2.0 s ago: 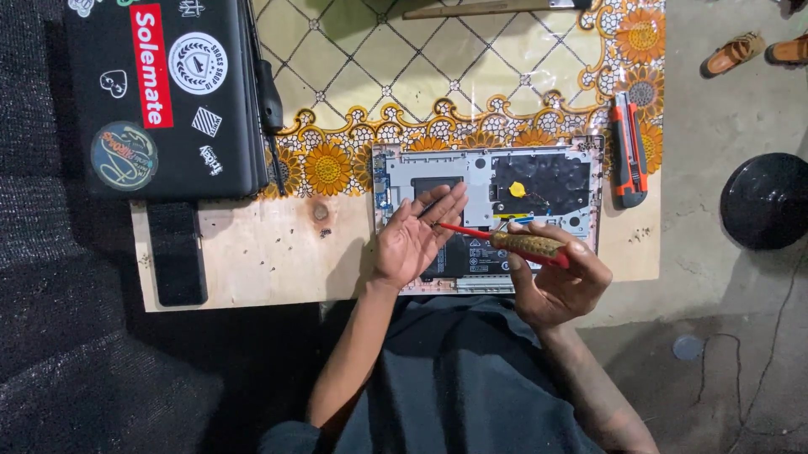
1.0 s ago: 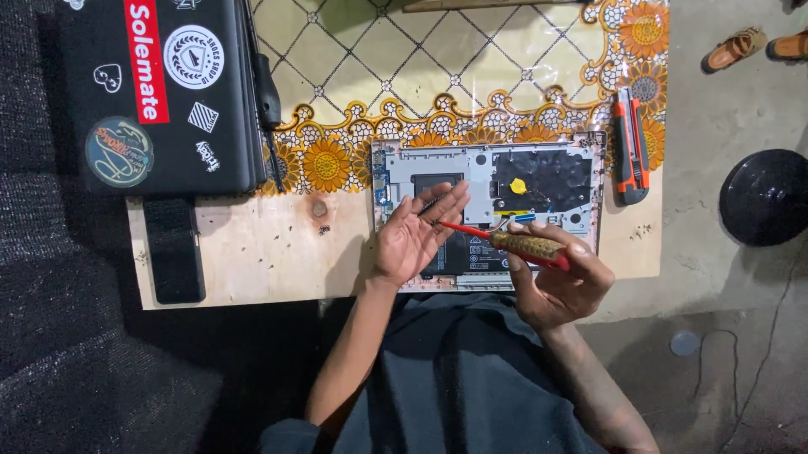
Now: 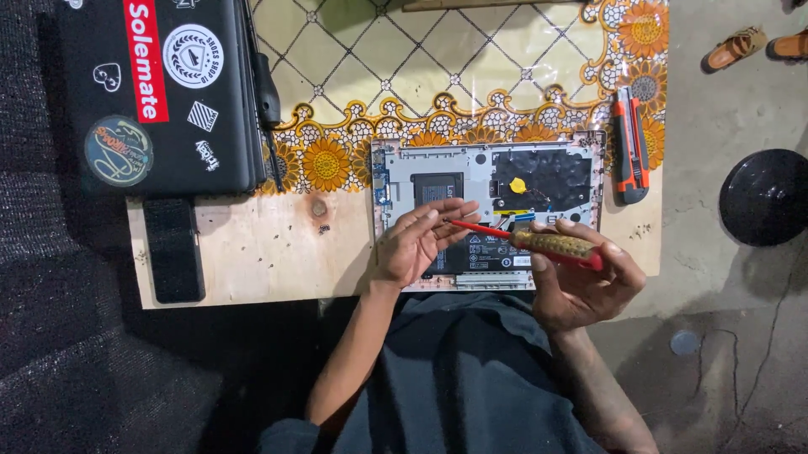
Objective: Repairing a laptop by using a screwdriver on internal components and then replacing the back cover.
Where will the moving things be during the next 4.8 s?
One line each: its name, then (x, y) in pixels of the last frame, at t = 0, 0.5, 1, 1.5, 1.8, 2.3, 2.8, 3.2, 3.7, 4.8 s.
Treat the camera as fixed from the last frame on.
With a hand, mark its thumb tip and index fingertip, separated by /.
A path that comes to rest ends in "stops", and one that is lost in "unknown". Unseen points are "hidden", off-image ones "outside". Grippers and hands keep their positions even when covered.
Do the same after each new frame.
red screwdriver with tan grip: (530, 240) (542, 236) (550, 240) (551, 245) (553, 247) (550, 246) (540, 263) (545, 263) (551, 244) (500, 229)
tiny dark screw: (444, 219) (454, 217) (459, 217) (456, 223) (455, 223) (455, 224) (451, 218) (457, 222) (476, 214) (463, 216)
left hand: (433, 212)/(461, 198) (449, 218)/(462, 206) (453, 223)/(462, 212) (448, 228)/(453, 219) (450, 230)/(454, 218) (450, 228)/(454, 218) (453, 223)/(453, 217) (451, 221)/(454, 212) (461, 229)/(459, 226) (454, 256)/(460, 246)
right hand: (539, 260)/(609, 253) (551, 253)/(625, 248) (562, 259)/(632, 254) (566, 264)/(634, 260) (571, 268)/(642, 264) (566, 267)/(635, 263) (530, 284)/(615, 292) (538, 284)/(631, 296) (546, 256)/(621, 261) (494, 243)/(520, 228)

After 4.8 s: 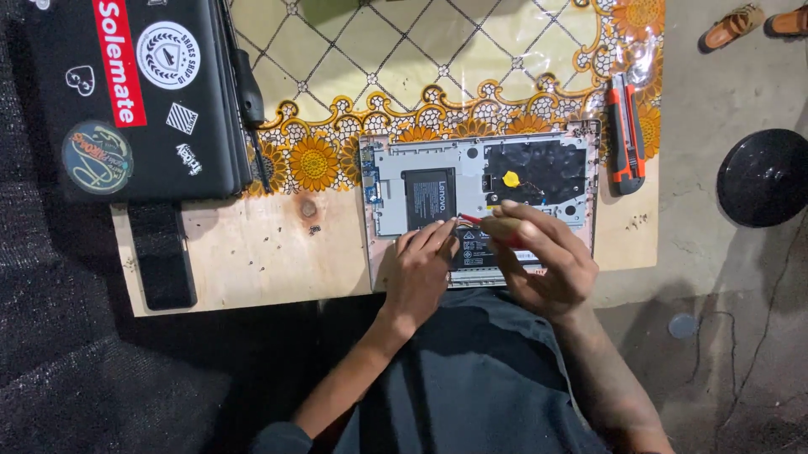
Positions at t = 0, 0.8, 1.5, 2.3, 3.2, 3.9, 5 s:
red screwdriver with tan grip: (497, 228) (481, 228) (482, 225) (493, 222) (497, 225) (496, 225) (614, 283)
left hand: (451, 253)/(457, 242) (457, 258)/(465, 246) (456, 250)/(459, 242) (452, 229)/(448, 237) (454, 228)/(449, 239) (455, 229)/(451, 237) (469, 251)/(473, 238)
right hand: (491, 242)/(518, 228) (476, 247)/(474, 239) (480, 238)/(484, 233) (508, 246)/(513, 233) (505, 245)/(510, 246) (485, 242)/(504, 242) (662, 300)/(716, 283)

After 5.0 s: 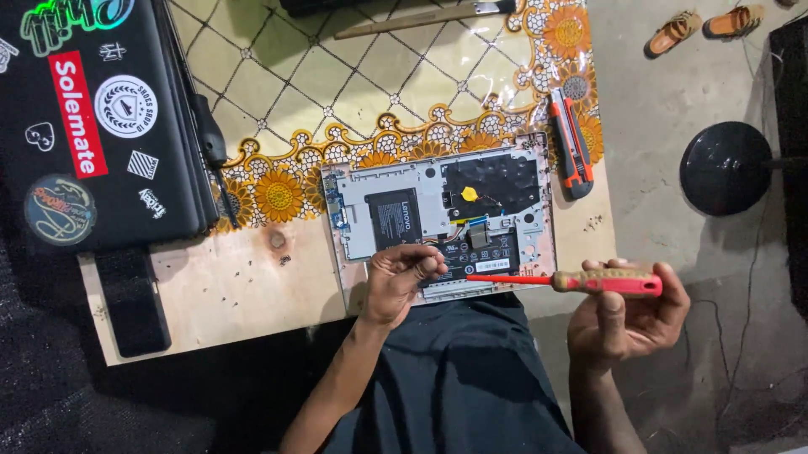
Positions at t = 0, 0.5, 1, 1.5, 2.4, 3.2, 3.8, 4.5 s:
red screwdriver with tan grip: (568, 281) (552, 286) (549, 293) (547, 295) (637, 259) (593, 240) (568, 229) (557, 230)
tiny dark screw: hidden (443, 271) (445, 270) (448, 263) (535, 226) (519, 214) stops
left hand: (434, 265)/(436, 252) (436, 273)/(444, 265) (439, 274)/(445, 267) (439, 268)/(444, 256) (518, 275)/(523, 267) (507, 284)/(520, 263) (499, 287)/(524, 262) (501, 279)/(521, 262)
right hand: (611, 292)/(657, 271) (589, 303)/(643, 286) (584, 316)/(646, 302) (574, 319)/(642, 309) (667, 282)/(731, 280) (607, 256)/(657, 250) (592, 237)/(605, 242) (559, 238)/(591, 245)

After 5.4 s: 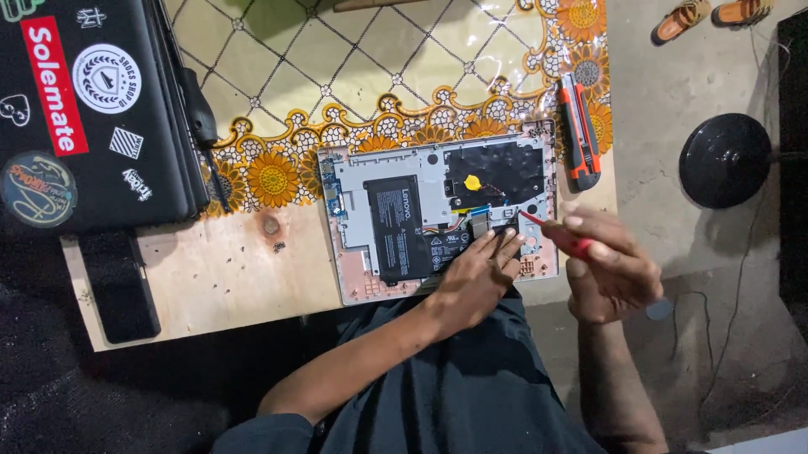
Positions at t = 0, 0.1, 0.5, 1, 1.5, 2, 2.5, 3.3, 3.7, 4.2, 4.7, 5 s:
red screwdriver with tan grip: (561, 235) (571, 230) (574, 232) (577, 225) (550, 229) (602, 248) (598, 308) (596, 317) (595, 317) (597, 318) (592, 311) (592, 309)
left hand: (502, 281)/(522, 258) (503, 272)/(520, 257) (511, 272)/(518, 259) (517, 271)/(523, 255) (512, 284)/(513, 273) (504, 268)/(509, 258) (468, 260)/(483, 251) (468, 274)/(477, 261) (470, 278)/(478, 262) (473, 277)/(479, 264) (473, 269)/(480, 255) (475, 271)/(484, 253)
right hand: (578, 264)/(594, 253) (579, 238)/(612, 256) (583, 229)/(623, 259) (585, 230)/(627, 246) (537, 246)/(565, 252) (600, 256)/(665, 283) (637, 335)/(719, 353) (638, 349)/(718, 369) (635, 349)/(717, 365) (635, 351)/(717, 370) (626, 343)/(703, 363) (626, 338)/(701, 355)

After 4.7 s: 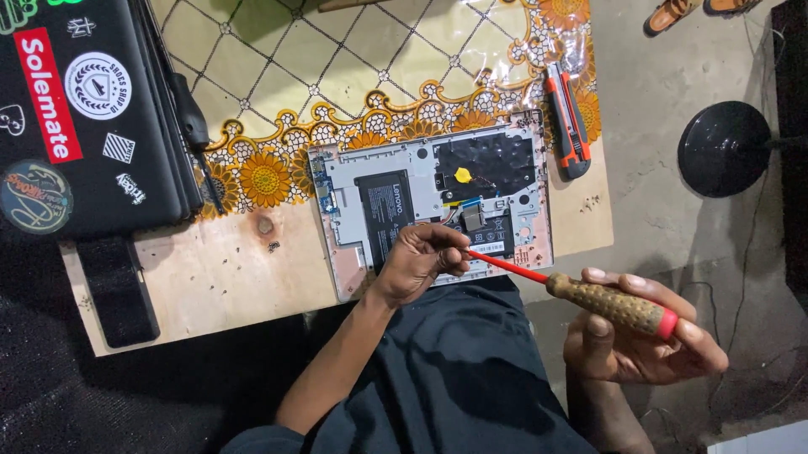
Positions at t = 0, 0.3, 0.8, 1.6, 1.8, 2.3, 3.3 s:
red screwdriver with tan grip: (572, 288) (572, 286) (619, 269) (593, 249) (586, 246) (571, 248) (560, 265)
tiny dark screw: (462, 250) (461, 248) (517, 230) stops
left hand: (460, 257)/(467, 243) (462, 259)/(471, 241) (483, 265)/(489, 248) (500, 267)/(516, 225) (496, 263)/(515, 225) stops
right hand: (606, 317)/(681, 332) (605, 312)/(679, 324) (648, 292)/(723, 310) (606, 265)/(661, 272) (596, 262)/(651, 267) (560, 253)/(619, 269) (562, 286)/(598, 291)

